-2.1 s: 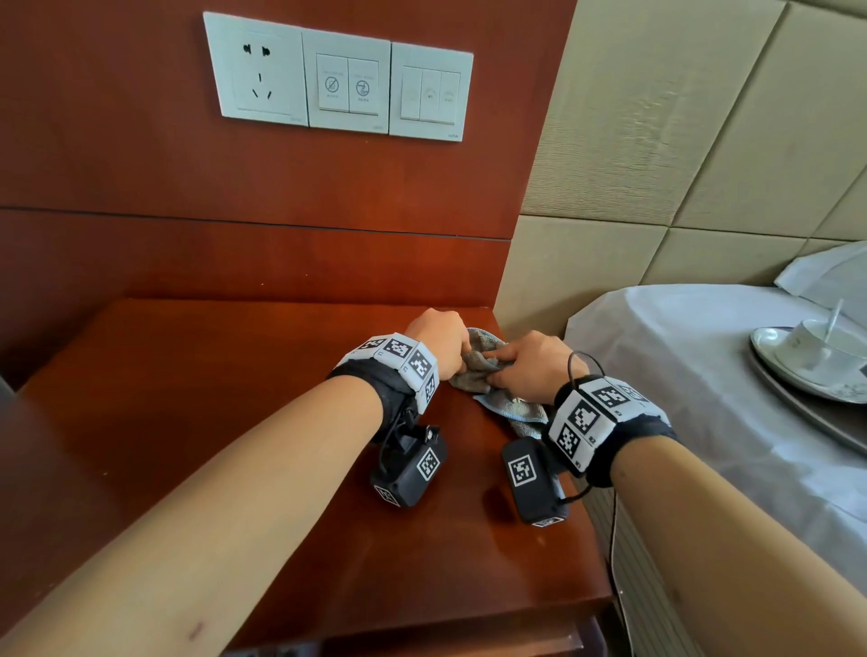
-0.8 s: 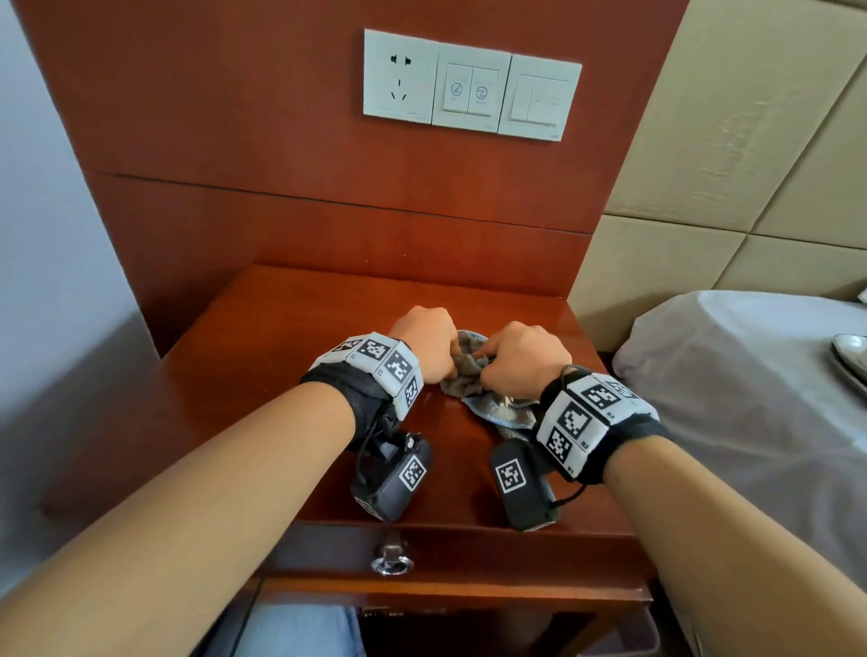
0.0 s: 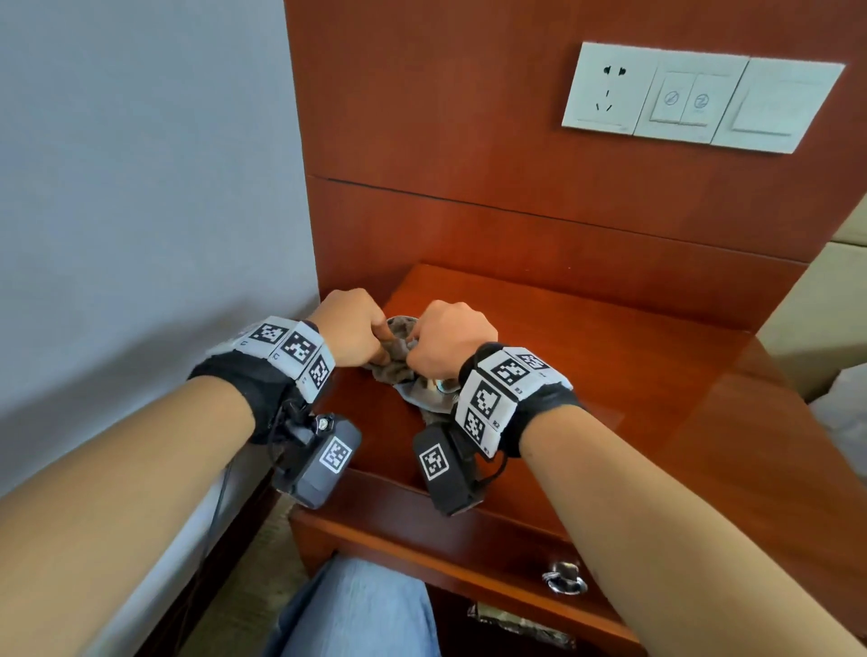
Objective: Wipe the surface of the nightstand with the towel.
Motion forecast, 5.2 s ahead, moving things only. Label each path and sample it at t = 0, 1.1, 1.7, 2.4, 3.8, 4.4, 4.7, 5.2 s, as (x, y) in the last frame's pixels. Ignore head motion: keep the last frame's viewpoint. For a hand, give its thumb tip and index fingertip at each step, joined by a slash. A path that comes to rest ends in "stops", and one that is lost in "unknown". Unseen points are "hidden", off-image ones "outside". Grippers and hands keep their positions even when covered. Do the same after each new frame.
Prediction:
gray towel with blue trim: (400, 360) (367, 416) (460, 406) (526, 435) (846, 555) (790, 427) (750, 364) (723, 336)
left hand: (390, 357)/(395, 340) (333, 413)/(326, 416) (430, 398)/(425, 406) (512, 438)/(498, 419) (792, 478)/(797, 490) (774, 422)/(744, 403) (736, 357)/(712, 346) (700, 331)/(690, 325)
right hand: (415, 352)/(423, 347) (385, 408)/(351, 393) (473, 392)/(443, 379) (549, 424)/(511, 405) (866, 547)/(822, 508) (814, 424)/(778, 404) (763, 361)/(737, 348) (740, 335)/(718, 319)

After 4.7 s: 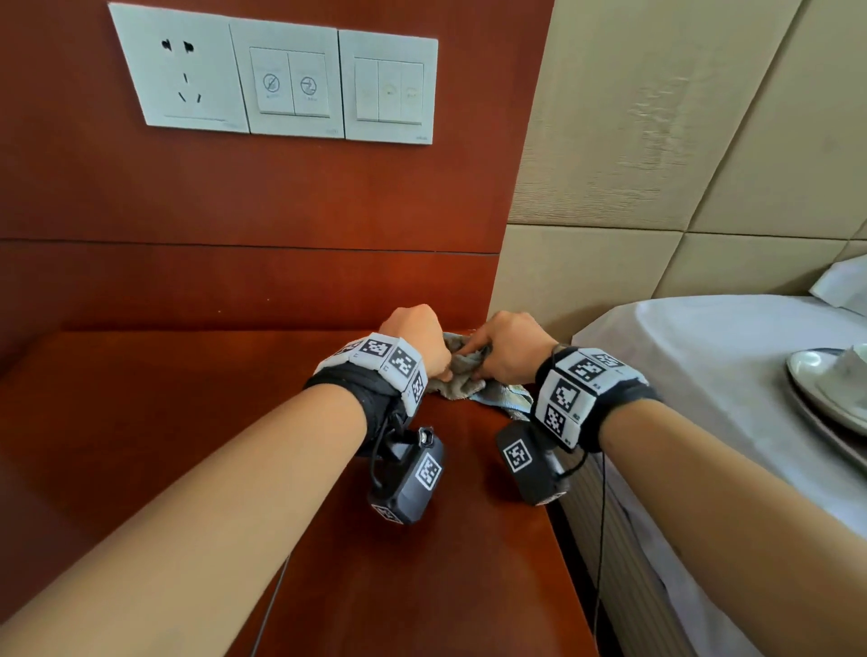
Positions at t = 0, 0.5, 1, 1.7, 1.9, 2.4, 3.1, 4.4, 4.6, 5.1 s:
gray towel with blue trim: (467, 371) (447, 342) (226, 342) (72, 359) (18, 404) outside outside outside outside (84, 625)
left hand: (453, 368)/(435, 358) (426, 342)/(421, 335) (194, 337)/(189, 336) (39, 363)/(34, 354) (0, 415)/outside outside outside outside outside (14, 590)/(63, 544)
right hand: (475, 367)/(456, 356) (456, 341)/(441, 324) (237, 337)/(238, 327) (71, 359)/(89, 350) (15, 408)/(25, 383) outside outside outside outside (72, 602)/(118, 553)

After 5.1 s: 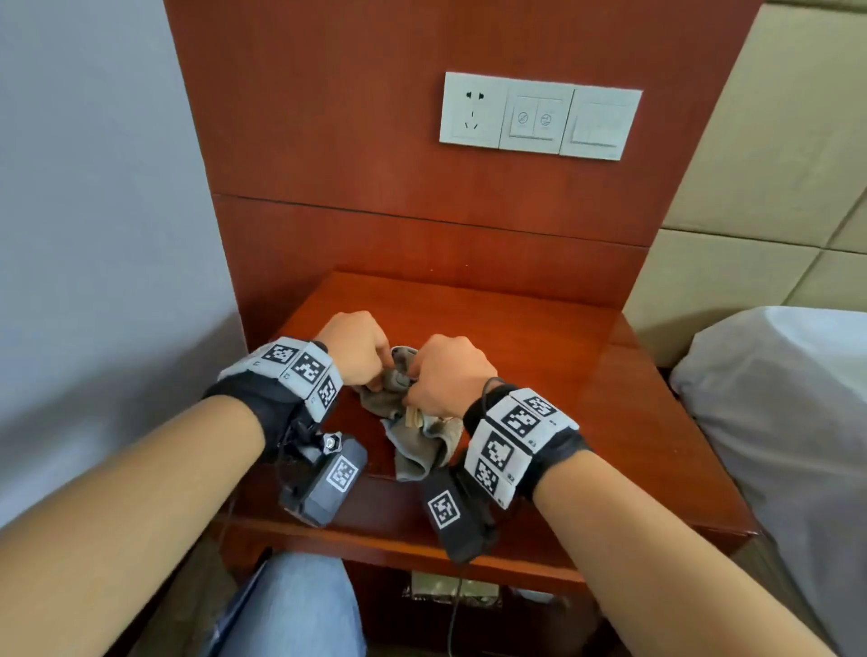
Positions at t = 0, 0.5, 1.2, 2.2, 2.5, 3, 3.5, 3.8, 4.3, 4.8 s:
gray towel with blue trim: (404, 410) (684, 461) (690, 445) (714, 396) (788, 328) (727, 373) (622, 395) (602, 331) (632, 301) (575, 415)
left hand: (375, 381)/(390, 368) (648, 409)/(649, 406) (651, 411)/(659, 410) (675, 360)/(679, 360) (759, 303)/(765, 284) (702, 337)/(696, 329) (639, 312)/(621, 316) (661, 271)/(597, 279) (645, 213)/(594, 223) (602, 297)/(539, 361)
right hand: (409, 391)/(419, 379) (671, 452)/(672, 430) (682, 446)/(681, 422) (709, 388)/(698, 361) (796, 319)/(792, 299) (741, 353)/(735, 342) (623, 346)/(639, 318) (665, 284)/(660, 276) (703, 227)/(704, 235) (613, 363)/(611, 395)

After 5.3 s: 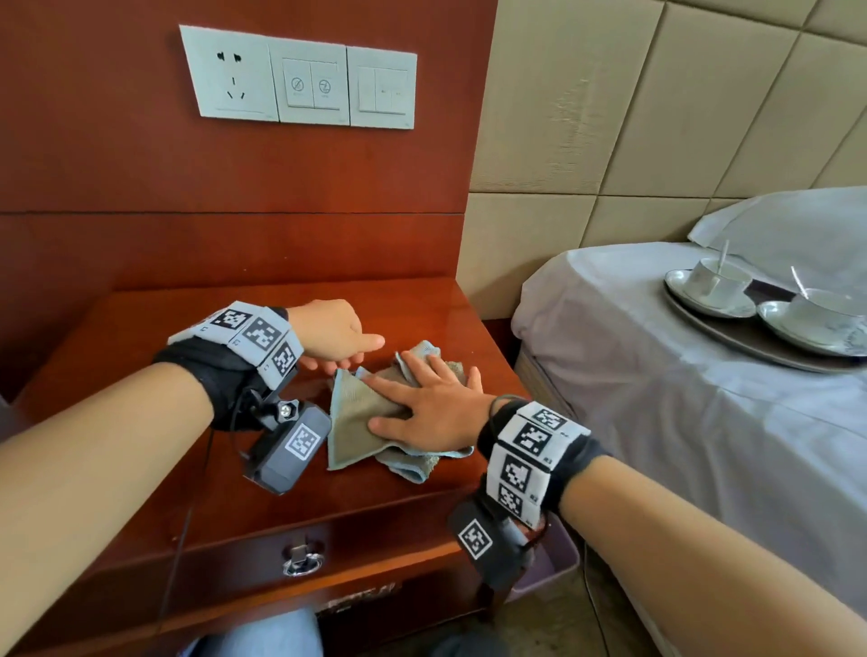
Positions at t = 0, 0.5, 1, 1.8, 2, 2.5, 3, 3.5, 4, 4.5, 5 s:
gray towel with blue trim: (393, 413) (486, 432) (441, 339) (473, 268) (435, 263) (362, 280) (238, 293) (93, 326) (2, 448) (89, 561) (366, 405)
left hand: (385, 334)/(358, 363) (420, 326)/(400, 368) (386, 269)/(376, 310) (322, 254)/(316, 288) (279, 255)/(273, 288) (92, 286)/(90, 317) (16, 299)/(18, 328) outside outside outside (88, 357)/(91, 393)
right hand: (370, 424)/(363, 377) (478, 437)/(468, 381) (438, 342)/(435, 309) (485, 251)/(487, 253) (446, 244)/(444, 231) (371, 269)/(408, 254) (237, 274)/(254, 275) (82, 326)/(79, 298) outside (109, 562)/(4, 579) (386, 386)/(335, 373)

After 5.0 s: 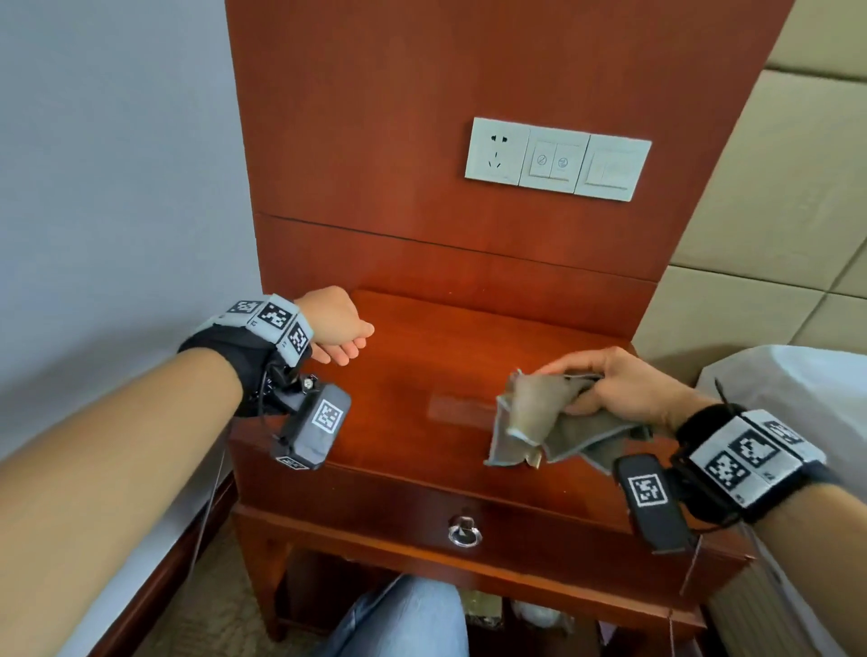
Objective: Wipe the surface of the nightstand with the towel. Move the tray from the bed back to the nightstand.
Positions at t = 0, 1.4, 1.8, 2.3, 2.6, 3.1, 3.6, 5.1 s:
gray towel with blue trim: (553, 420) (553, 460) (731, 460) (789, 525) (775, 507) (682, 484) (805, 500) (698, 598)
left hand: (371, 325)/(364, 350) (505, 338)/(495, 359) (580, 374)/(565, 393) (714, 408)/(695, 424) (722, 412)/(707, 428) (678, 392)/(666, 408) (824, 439)/(795, 437) (749, 415)/(737, 422)
right hand: (571, 411)/(534, 385) (574, 462)/(557, 447) (768, 484)/(763, 474) (834, 528)/(816, 513) (804, 504)/(796, 480) (757, 492)/(698, 489) (862, 504)/(802, 464) (743, 497)/(757, 517)

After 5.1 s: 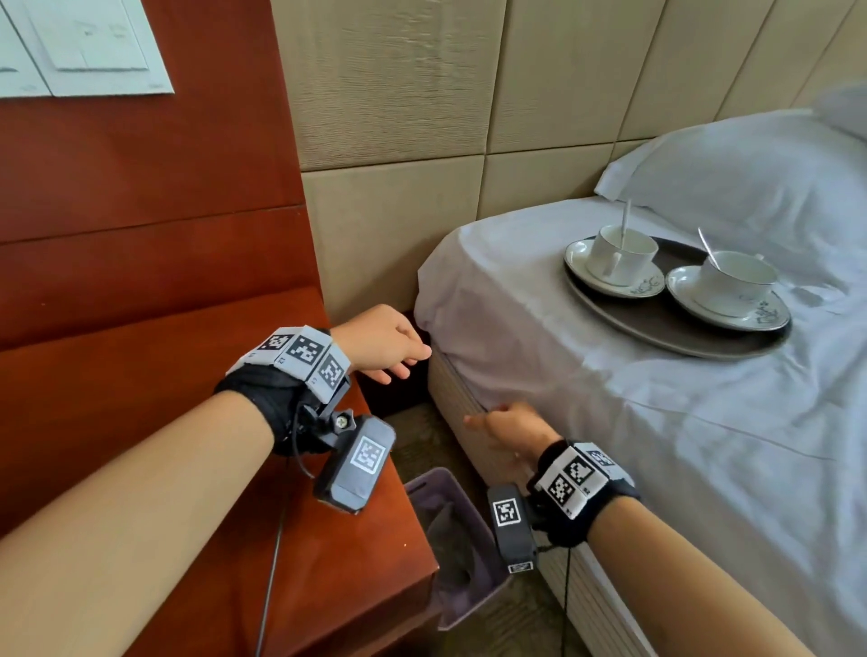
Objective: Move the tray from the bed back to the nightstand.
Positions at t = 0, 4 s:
round dark tray with cups and saucers: (672, 298) outside
left hand: (429, 346)/(426, 353) outside
right hand: (462, 416)/(480, 423) outside

